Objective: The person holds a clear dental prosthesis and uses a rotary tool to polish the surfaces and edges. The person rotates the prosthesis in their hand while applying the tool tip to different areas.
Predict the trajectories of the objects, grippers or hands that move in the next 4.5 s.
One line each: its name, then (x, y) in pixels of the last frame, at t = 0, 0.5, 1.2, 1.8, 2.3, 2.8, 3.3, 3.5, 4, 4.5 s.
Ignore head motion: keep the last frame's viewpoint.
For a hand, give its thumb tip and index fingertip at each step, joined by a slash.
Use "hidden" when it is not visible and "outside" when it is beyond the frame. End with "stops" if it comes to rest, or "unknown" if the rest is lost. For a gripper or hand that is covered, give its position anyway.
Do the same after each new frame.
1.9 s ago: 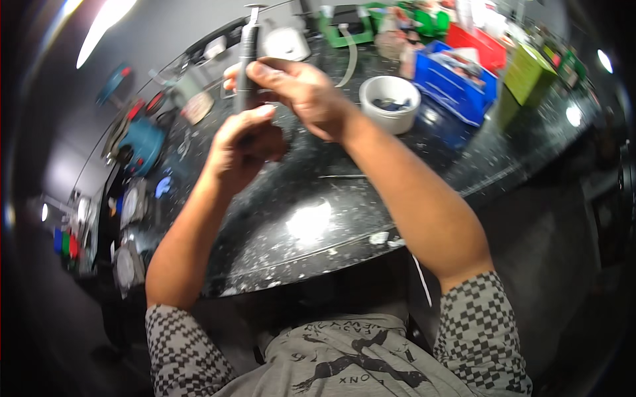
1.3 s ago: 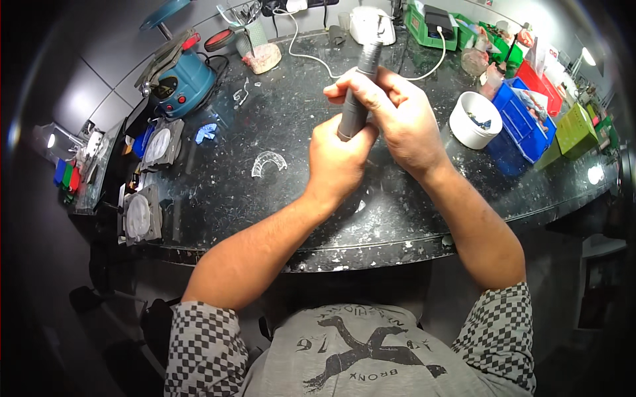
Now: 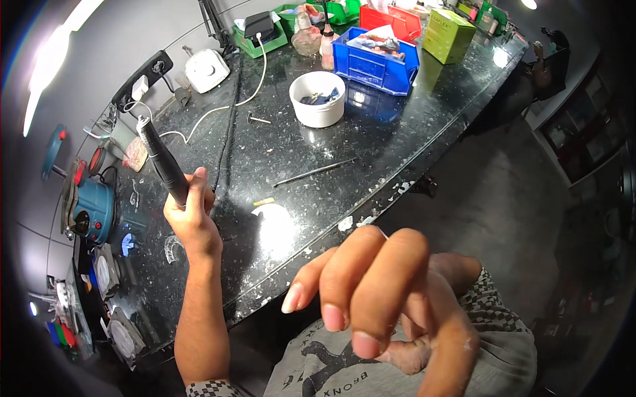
dark gray rotary handpiece: (165, 167) (155, 170) (140, 179) (139, 181) (136, 182) (153, 168) (173, 153) (181, 149) (189, 146) (188, 152)
white plastic tub of bits: (318, 98) (318, 98) (300, 193) (292, 226) (278, 266) (292, 157) (216, 137) stops
small pointed polishing bur: hidden hidden hidden hidden hidden (292, 143) (255, 20) (178, 45) (152, 96) (144, 103)
left hand: (198, 171)/(200, 189) (190, 173)/(192, 191) (173, 173)/(177, 198) (173, 177)/(178, 202) (173, 179)/(176, 208) (184, 169)/(189, 187) (199, 162)/(203, 179) (205, 158)/(208, 179) (209, 157)/(213, 176) (208, 162)/(211, 181)
right hand: (357, 343)/(384, 344) (313, 325)/(279, 320) (334, 231)/(319, 223) (300, 231)/(309, 224) (264, 237)/(259, 226) (300, 144)/(301, 135) (242, 26)/(245, 24) (170, 48)/(167, 44) (135, 76)/(142, 74) (131, 80)/(138, 84)

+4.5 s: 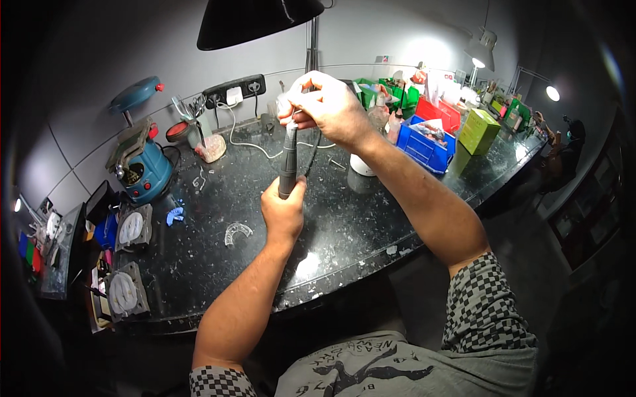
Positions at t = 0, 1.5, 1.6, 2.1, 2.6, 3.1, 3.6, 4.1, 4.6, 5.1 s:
dark gray rotary handpiece: (288, 165) (313, 163) (314, 162) (301, 155) (319, 148) (326, 155) (324, 160) (300, 170) (312, 174) (306, 179)
small pointed polishing bur: (292, 114) (315, 120) (318, 117) (302, 111) (316, 98) (330, 101) (336, 109) (312, 116) (329, 120) (321, 127)
left hand: (302, 179)/(297, 194) (329, 186)/(318, 195) (331, 186)/(319, 195) (313, 169)/(310, 183) (324, 168)/(324, 173) (331, 178)/(330, 181) (325, 179)/(323, 181) (316, 184)/(309, 195) (322, 190)/(313, 204) (319, 194)/(313, 204)
right hand: (292, 93)/(291, 98) (291, 159)/(307, 167) (295, 161)/(309, 169) (405, 304)/(408, 306) (397, 346)/(400, 344) (397, 354)/(399, 353) (408, 372)/(408, 362) (419, 366)/(423, 366) (406, 346)/(411, 349) (397, 332)/(401, 338)

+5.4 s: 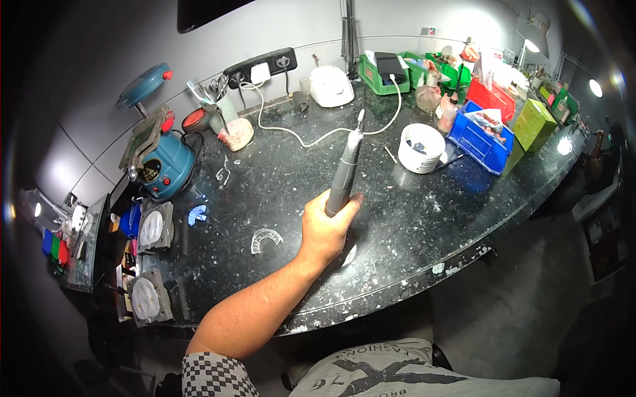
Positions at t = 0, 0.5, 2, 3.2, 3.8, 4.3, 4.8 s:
dark gray rotary handpiece: (344, 179) (335, 178) (325, 177) (347, 156) (352, 145) (355, 147) (348, 151)
clear dental prosthesis: (265, 239) (265, 239) (265, 239) (265, 239) (265, 239) (265, 239) (273, 221)
small pointed polishing bur: (361, 118) (344, 119) (328, 115) (285, 180) (294, 158) (310, 143) (304, 147)
left hand: (357, 199)/(351, 209) (352, 196)/(347, 206) (347, 191)/(338, 206) outside (398, 367)/(407, 332) (286, 234)/(285, 218) (265, 219)/(261, 210)
right hand: (422, 326)/(425, 333) (420, 320)/(422, 329) (422, 326)/(424, 339) (307, 169)/(300, 165) (312, 152)/(310, 149) (321, 149)/(321, 139) (315, 155)/(315, 143)

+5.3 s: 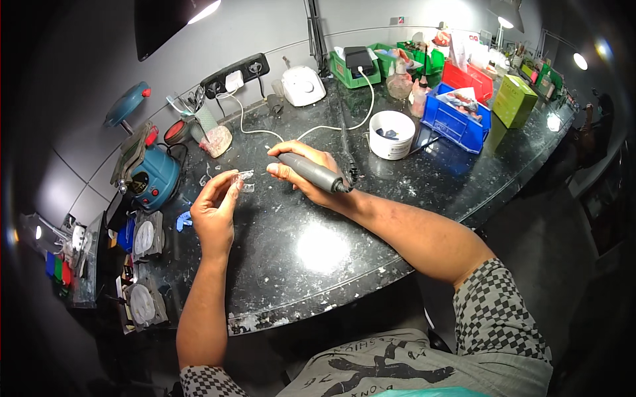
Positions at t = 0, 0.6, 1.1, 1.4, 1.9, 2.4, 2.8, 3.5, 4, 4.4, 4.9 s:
dark gray rotary handpiece: (310, 172) (308, 184) (309, 183) (311, 182) (316, 177) (308, 179) (305, 187) (307, 179) (307, 176) (307, 178) (306, 181)
clear dental prosthesis: (244, 181) (258, 184) (255, 178) (254, 181) (259, 175) (259, 176) (252, 192) (267, 205) (266, 203) (267, 202) (257, 196)
small pointed polishing bur: (265, 146) (256, 146) (258, 142) (257, 140) (268, 134) (265, 137) (253, 152) (254, 156) stops
left hand: (239, 185)/(235, 173) (253, 194)/(248, 182) (253, 194)/(246, 179) (250, 194)/(244, 181) (297, 303)/(301, 270) (324, 340)/(325, 329) (243, 199)/(236, 184) (258, 204)/(259, 191) (256, 204)/(260, 195) (258, 206)/(258, 197) (256, 205)/(253, 191)
right hand: (272, 170)/(272, 155) (267, 187)/(267, 163) (272, 180)/(267, 158) (272, 181)/(267, 157) (274, 172)/(271, 153) (272, 174)/(270, 154) (270, 185)/(265, 166) (270, 187)/(265, 170) (268, 182)/(264, 168) (267, 188)/(263, 170) (268, 189)/(262, 170)

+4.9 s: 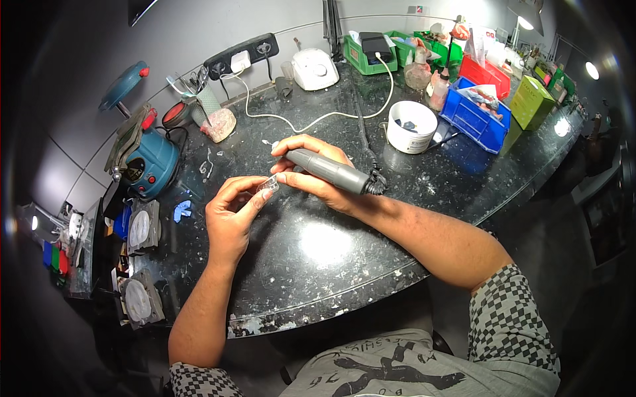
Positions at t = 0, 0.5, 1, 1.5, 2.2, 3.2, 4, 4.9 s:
clear dental prosthesis: (270, 186) (269, 186) (273, 194) (264, 175) (265, 170) (264, 170) (253, 166) (266, 176)
small pointed polishing bur: (266, 143) (262, 140) (262, 144) (274, 132) (277, 134) (277, 139) hidden (268, 131)
left hand: (267, 195)/(264, 179) (269, 199)/(263, 192) (262, 189)/(265, 188) (264, 189)/(259, 174) (255, 186)/(252, 173) (248, 181)/(248, 169) (243, 181)/(241, 172) (261, 192)/(257, 176)
right hand: (282, 177)/(276, 156) (281, 180)/(274, 157) (281, 181)/(273, 159) (289, 167)/(283, 146) (289, 169)/(285, 150) (286, 174)/(283, 153) (295, 164)/(292, 148) (283, 181)/(276, 148)

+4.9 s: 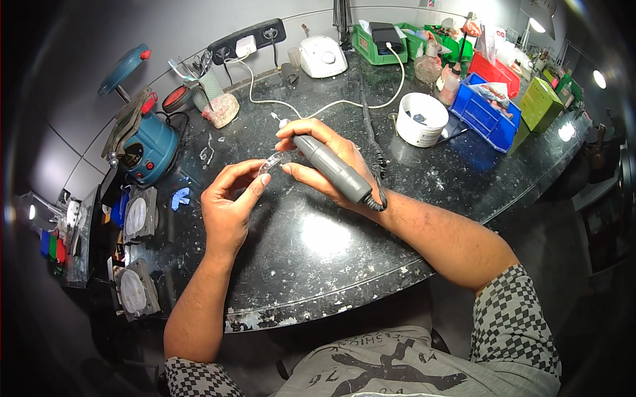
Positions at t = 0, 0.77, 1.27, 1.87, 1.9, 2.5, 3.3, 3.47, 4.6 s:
clear dental prosthesis: (271, 163) (275, 160) (274, 161) (269, 176) (269, 175) (270, 176) (270, 174) (270, 174) (272, 162)
small pointed polishing bur: (275, 116) (282, 114) (281, 116) (271, 126) (271, 127) (272, 129) (273, 126) (274, 126) (283, 117)
left hand: (265, 180)/(262, 163) (267, 180)/(263, 168) (260, 178)/(263, 169) (257, 181)/(261, 179) (255, 181)/(261, 180) (255, 180)/(260, 180) (255, 178)/(261, 178) stops
right hand: (290, 169)/(283, 134) (292, 164)/(289, 133) (290, 163)/(286, 135) (287, 171)/(279, 147) (287, 172)/(279, 148) (285, 171)/(279, 147) (288, 172)/(280, 147) (288, 171)/(280, 147) (293, 159)/(288, 136)

